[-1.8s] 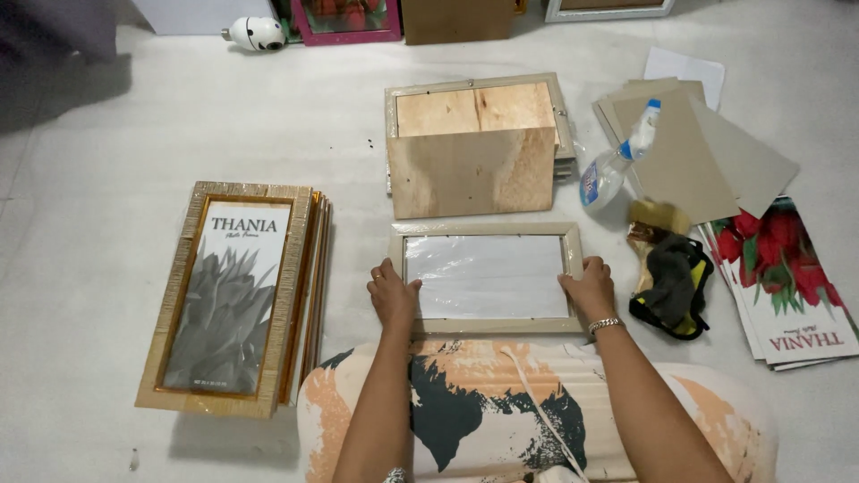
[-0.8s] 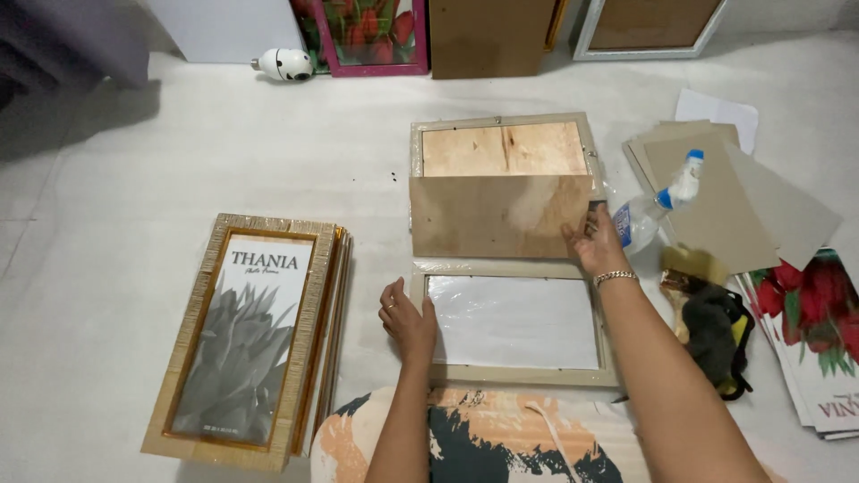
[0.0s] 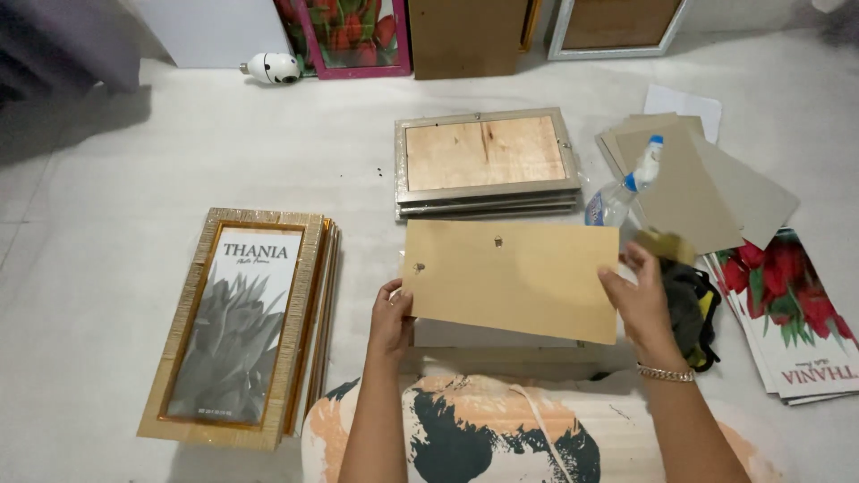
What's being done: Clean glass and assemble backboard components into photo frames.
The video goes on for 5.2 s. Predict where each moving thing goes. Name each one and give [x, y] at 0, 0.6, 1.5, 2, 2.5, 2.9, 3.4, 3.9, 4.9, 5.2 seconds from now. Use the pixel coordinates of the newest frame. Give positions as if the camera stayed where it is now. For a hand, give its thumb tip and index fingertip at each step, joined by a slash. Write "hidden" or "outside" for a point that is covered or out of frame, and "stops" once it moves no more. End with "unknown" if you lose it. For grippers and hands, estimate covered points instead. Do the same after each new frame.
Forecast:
plywood backboard: [510, 279] [557, 295] [537, 300] [512, 302] [503, 299] stops
beige photo frame with gold trim: [499, 343] [491, 302] stops
left hand: [408, 295]/[401, 284] [422, 307]/[420, 285] [446, 311]/[419, 286] [443, 318]/[420, 287] [435, 316]/[414, 279] [429, 317]/[411, 281] [428, 316]/[415, 284] [473, 335]/[427, 292] [475, 336]/[444, 294] [464, 339]/[443, 290]
right hand: [603, 270]/[634, 247] [638, 274]/[644, 272] [612, 278]/[617, 279] [583, 283]/[588, 282] [553, 292]/[587, 274] [545, 293]/[581, 276] [551, 297]/[579, 274] [557, 335]/[596, 293] [556, 335]/[566, 290] [557, 333]/[569, 288]

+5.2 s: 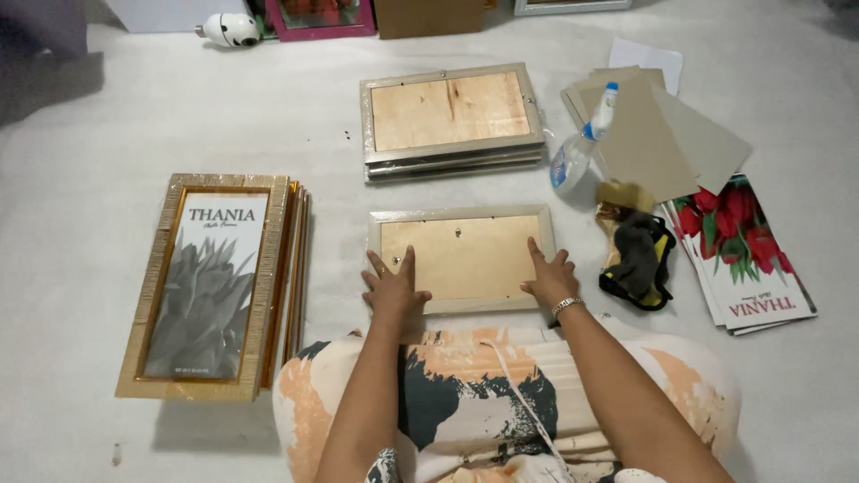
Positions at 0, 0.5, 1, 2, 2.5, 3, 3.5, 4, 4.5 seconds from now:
wide paintbrush with green-tipped handle: [617, 215] [617, 217] [606, 242] [542, 198] [478, 268] [416, 283] [400, 237] [560, 222] [546, 206]
left hand: [431, 294]/[409, 248] [428, 291]/[405, 247] [426, 290]/[404, 247] [379, 253]/[336, 252] [368, 248]/[338, 252] [352, 249]/[336, 252] [356, 247]/[337, 252] stops
right hand: [521, 285]/[532, 241] [599, 254]/[633, 241] [617, 213]/[651, 203] [534, 201]/[533, 168] [467, 282]/[468, 269] [404, 269]/[409, 269] [401, 241]/[396, 231] [566, 230]/[560, 221] [544, 213]/[543, 195]

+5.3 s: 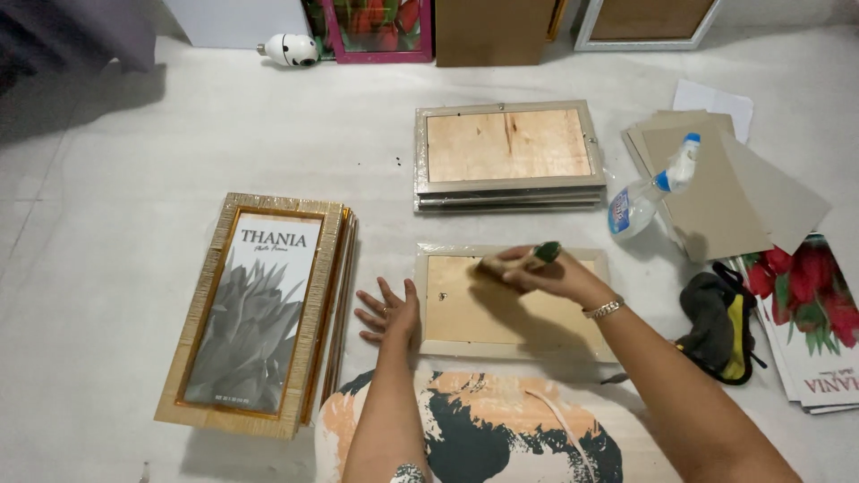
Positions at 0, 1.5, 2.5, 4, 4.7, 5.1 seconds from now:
wide paintbrush with green-tipped handle: [509, 266] [460, 254] [469, 290] [606, 315] [542, 321] [543, 257]
right hand: [499, 279]/[497, 261] [444, 257]/[451, 253] [469, 287]/[470, 267] [612, 313]/[612, 300] [540, 319]/[536, 305] [537, 263]/[537, 247]

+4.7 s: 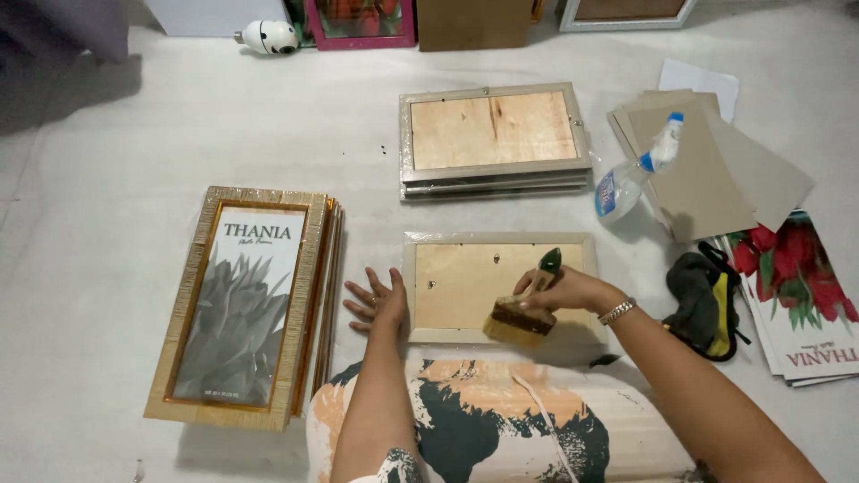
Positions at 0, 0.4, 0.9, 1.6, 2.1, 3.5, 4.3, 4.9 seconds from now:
wide paintbrush with green-tipped handle: [526, 306] [527, 243] [515, 209] [460, 262] [449, 212] [457, 274] [621, 282] [434, 316]
left hand: [393, 267]/[366, 272] [394, 267]/[366, 272] [394, 267]/[365, 272] [389, 268]/[365, 272] [384, 269]/[365, 271] [385, 270]/[365, 273] [383, 269]/[364, 273] [374, 271]/[363, 268]
right hand: [524, 304]/[521, 290] [520, 248]/[521, 233] [504, 225]/[507, 209] [450, 261]/[453, 252] [432, 221]/[440, 208] [455, 284]/[453, 267] [600, 284]/[604, 279] [417, 319]/[415, 307]

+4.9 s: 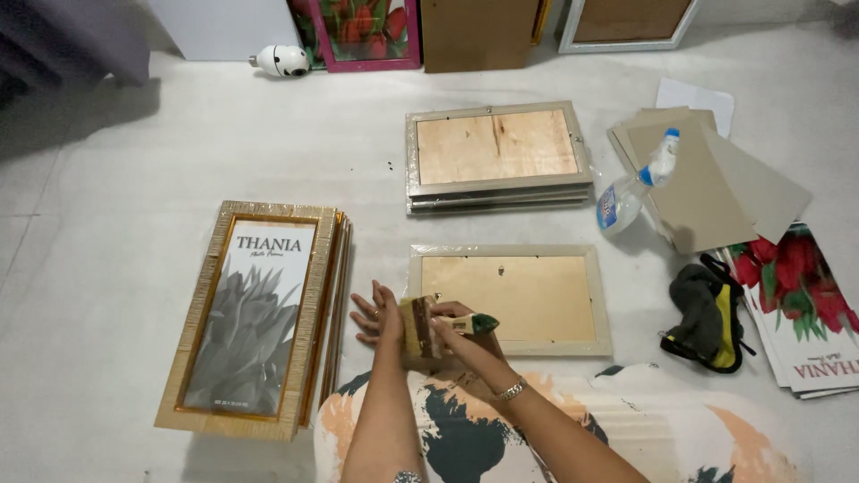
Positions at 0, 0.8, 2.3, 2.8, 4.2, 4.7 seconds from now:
plywood backboard: [507, 299] [507, 299] [507, 299] [507, 299] [507, 299] [517, 256]
beige photo frame with gold trim: [507, 301] [506, 300] [507, 302] [508, 301] [505, 301] [516, 251]
wide paintbrush with green-tipped handle: [440, 327] [559, 321] [446, 268] [487, 237] [660, 273] [660, 273]
left hand: [380, 285]/[369, 282] [390, 283]/[371, 286] [389, 283]/[372, 286] [391, 283]/[373, 286] [411, 301]/[405, 284] [411, 281]/[363, 258]
right hand: [424, 331]/[422, 319] [555, 310]/[560, 301] [447, 269]/[449, 257] [486, 248]/[484, 233] [592, 292]/[598, 281] [631, 262]/[632, 245]

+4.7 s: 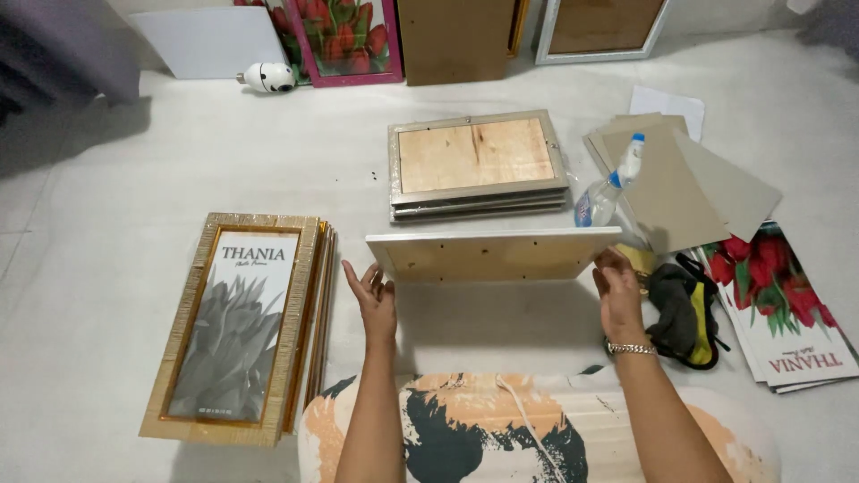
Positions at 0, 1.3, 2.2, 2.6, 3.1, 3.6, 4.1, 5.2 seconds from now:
beige photo frame with gold trim: [493, 254] [484, 302] [487, 295] [487, 293] [482, 297] stops
wide paintbrush with green-tipped handle: [639, 266] [639, 266] [639, 266] [625, 275] [622, 285] [573, 270] [553, 220] [489, 219]
left hand: [392, 285]/[344, 263] [393, 295]/[386, 290] [402, 307]/[389, 292] [403, 309]/[390, 288] [390, 296]/[358, 288] [388, 290]/[352, 292] [396, 290]/[353, 291] [384, 295]/[356, 293]
right hand: [603, 262]/[604, 245] [564, 287]/[572, 275] [587, 284]/[590, 283] [602, 307]/[638, 291] [635, 269]/[667, 264] [582, 279]/[577, 257] [548, 242]/[556, 227] [492, 231]/[502, 232]

